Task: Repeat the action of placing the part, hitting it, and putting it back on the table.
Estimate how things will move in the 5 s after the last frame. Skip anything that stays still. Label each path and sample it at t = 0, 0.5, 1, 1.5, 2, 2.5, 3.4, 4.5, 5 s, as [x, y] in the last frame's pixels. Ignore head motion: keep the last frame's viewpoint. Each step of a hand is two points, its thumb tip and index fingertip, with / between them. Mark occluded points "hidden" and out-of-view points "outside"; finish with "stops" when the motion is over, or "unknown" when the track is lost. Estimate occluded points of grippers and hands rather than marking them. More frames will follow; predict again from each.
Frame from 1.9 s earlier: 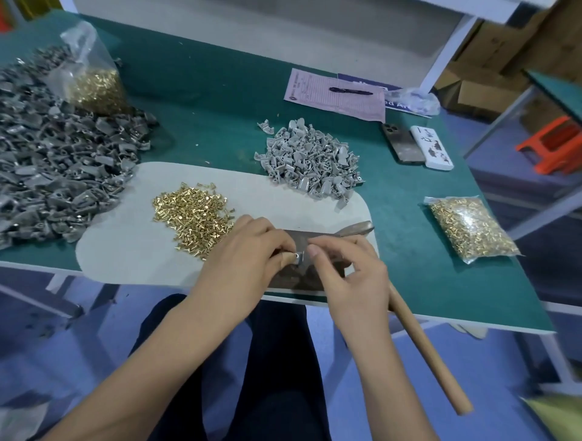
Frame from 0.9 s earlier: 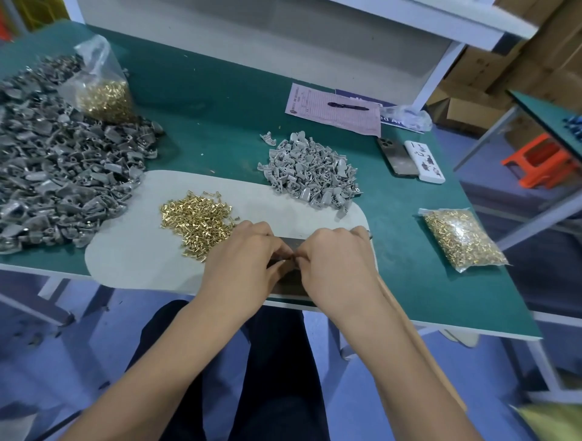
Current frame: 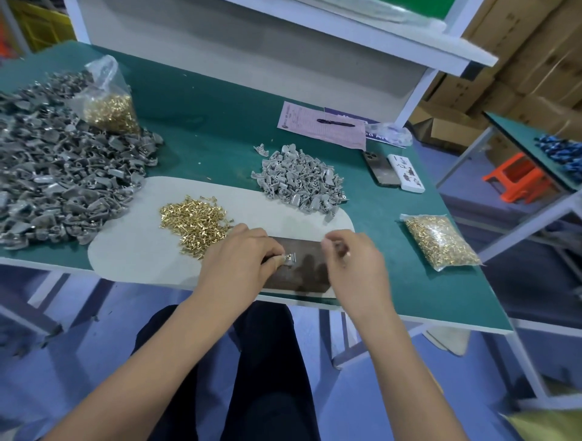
wooden-handled hammer: [377, 309] [389, 291] [377, 290] [372, 289] [367, 300] [378, 307] [370, 292] stops
small grey clip: [288, 259] [288, 259] [289, 260] [288, 260] [288, 263] [282, 257] [71, 221] hidden hidden
left hand: [287, 252]/[282, 253] [287, 250]/[283, 251] [287, 253]/[284, 249] [289, 252]/[283, 250] [289, 252]/[288, 247] [272, 255]/[276, 252] [66, 225]/[68, 227] [187, 240]/[192, 236] [226, 225]/[230, 222]
right hand: [323, 241]/[325, 237] [359, 244]/[353, 256] [332, 254]/[325, 252] [337, 249]/[330, 241] [317, 266]/[312, 255] [344, 257]/[342, 247] [79, 219]/[71, 224] [210, 232]/[206, 228] [239, 206]/[244, 210]

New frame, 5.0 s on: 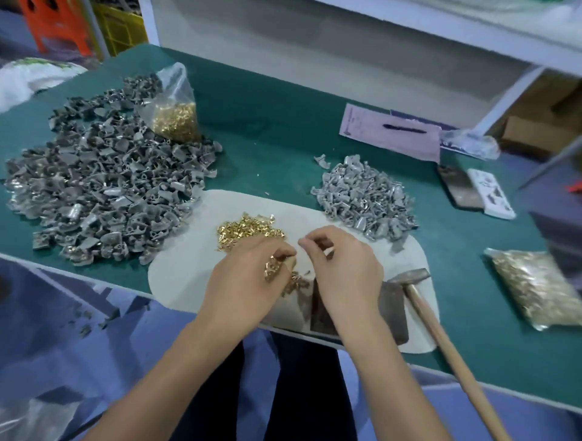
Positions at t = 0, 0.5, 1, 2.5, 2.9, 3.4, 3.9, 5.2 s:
wooden-handled hammer: [449, 350] [449, 350] [449, 350] [449, 350] [449, 350] [449, 350] [494, 375] [491, 406]
small grey clip: hidden [365, 213] [368, 221] [350, 302] [345, 298] [344, 297] [349, 301] [350, 302]
left hand: [289, 258]/[292, 254] [364, 224]/[371, 208] [371, 228]/[376, 219] [345, 299]/[350, 297] [340, 299]/[349, 298] [344, 298]/[349, 290] [348, 293]/[346, 288] [347, 294]/[345, 289]
right hand: [303, 236]/[308, 240] [393, 260]/[392, 251] [389, 260]/[392, 255] [357, 296]/[355, 296] [353, 292]/[349, 294] [352, 297]/[348, 299] [447, 306]/[445, 311] [415, 315]/[404, 291]

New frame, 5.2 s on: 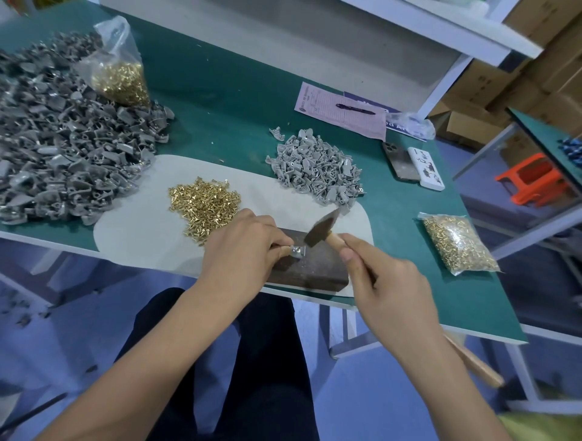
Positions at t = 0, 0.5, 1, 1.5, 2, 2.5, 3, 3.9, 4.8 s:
wooden-handled hammer: [391, 293] [399, 286] [417, 314] [392, 308] stops
small grey clip: [297, 251] [298, 251] [297, 252] [260, 233] [90, 197] hidden hidden hidden hidden
left hand: [294, 243]/[293, 240] [295, 242]/[293, 240] [294, 244]/[293, 240] [256, 238]/[258, 233] [86, 210]/[75, 193] [66, 214]/[67, 200] [184, 237]/[191, 229] [290, 188]/[293, 182] [295, 172]/[317, 157]
right hand: [348, 250]/[341, 233] [372, 239]/[360, 225] [386, 268]/[377, 240] [269, 237]/[263, 233] [107, 193]/[103, 196] [88, 175]/[87, 179] [219, 217]/[225, 211] [319, 207]/[318, 193] [314, 205]/[318, 196]

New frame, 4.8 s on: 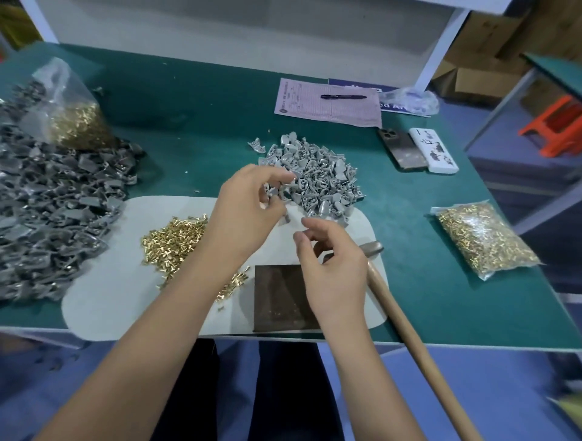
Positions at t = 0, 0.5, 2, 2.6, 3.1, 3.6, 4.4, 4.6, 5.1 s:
wooden-handled hammer: [409, 334] [409, 334] [409, 334] [409, 334] [409, 334] [433, 331] [397, 353] [391, 366] [398, 370]
small grey clip: [276, 190] [281, 267] [277, 295] [279, 294] [279, 294] [287, 298] stops
left hand: [272, 198]/[294, 177] [276, 276]/[280, 263] [279, 297]/[274, 293] [281, 296]/[274, 296] [276, 296]/[275, 291] [279, 292]/[274, 295] [284, 290]/[283, 285] [284, 289]/[281, 283] [277, 294]/[280, 292]
right hand: [299, 234]/[301, 223] [318, 265]/[314, 258] [285, 286]/[279, 288] [288, 291]/[281, 296] [289, 288]/[284, 296] [385, 281]/[387, 272] [351, 298]/[330, 279] [335, 315]/[316, 294] [329, 318]/[313, 301]

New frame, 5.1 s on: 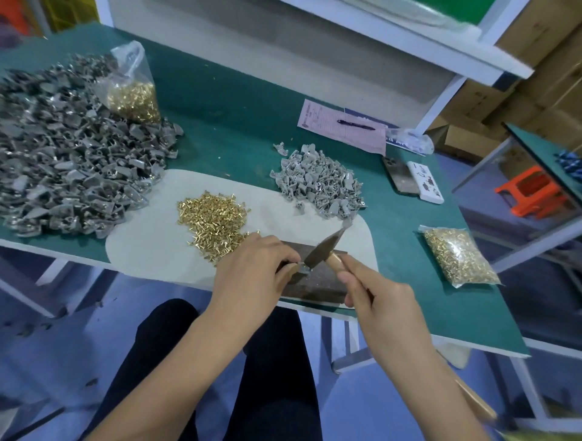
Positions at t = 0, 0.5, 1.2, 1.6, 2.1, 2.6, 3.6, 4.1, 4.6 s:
wooden-handled hammer: [393, 315] [392, 319] [392, 318] [395, 320] [400, 317] [426, 331] [405, 330] stops
small grey clip: [304, 267] [300, 269] [301, 269] [304, 268] [304, 268] [305, 270] [108, 220] hidden hidden
left hand: [295, 261]/[297, 260] [300, 256]/[300, 254] [301, 255]/[300, 254] [301, 256]/[300, 253] [301, 256]/[301, 254] [295, 259]/[299, 260] [99, 230]/[98, 223] [124, 236]/[124, 222] [194, 240]/[198, 235]
right hand: [342, 276]/[332, 261] [335, 278]/[334, 257] [338, 275]/[335, 256] [344, 277]/[343, 258] [359, 271]/[352, 254] [390, 275]/[386, 257] [121, 213]/[114, 215] [144, 188]/[144, 191] [230, 227]/[224, 222]

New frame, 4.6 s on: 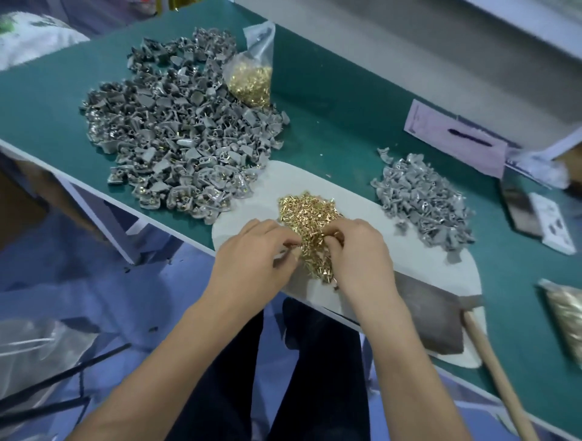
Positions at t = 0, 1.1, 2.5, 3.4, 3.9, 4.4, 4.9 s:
wooden-handled hammer: [495, 368] [495, 368] [495, 368] [495, 368] [495, 368] outside outside
small grey clip: [401, 226] [438, 232] [411, 299] [412, 301] [411, 299] [414, 304] [414, 305]
left hand: [297, 247]/[300, 241] [432, 235]/[435, 235] [403, 299]/[414, 303] [410, 297]/[408, 292] [412, 298]/[410, 291] stops
right hand: [329, 236]/[323, 230] [465, 263]/[466, 258] [417, 296]/[410, 299] [416, 300]/[406, 303] [417, 300]/[408, 298] [509, 328]/[494, 334] [483, 314]/[471, 298]

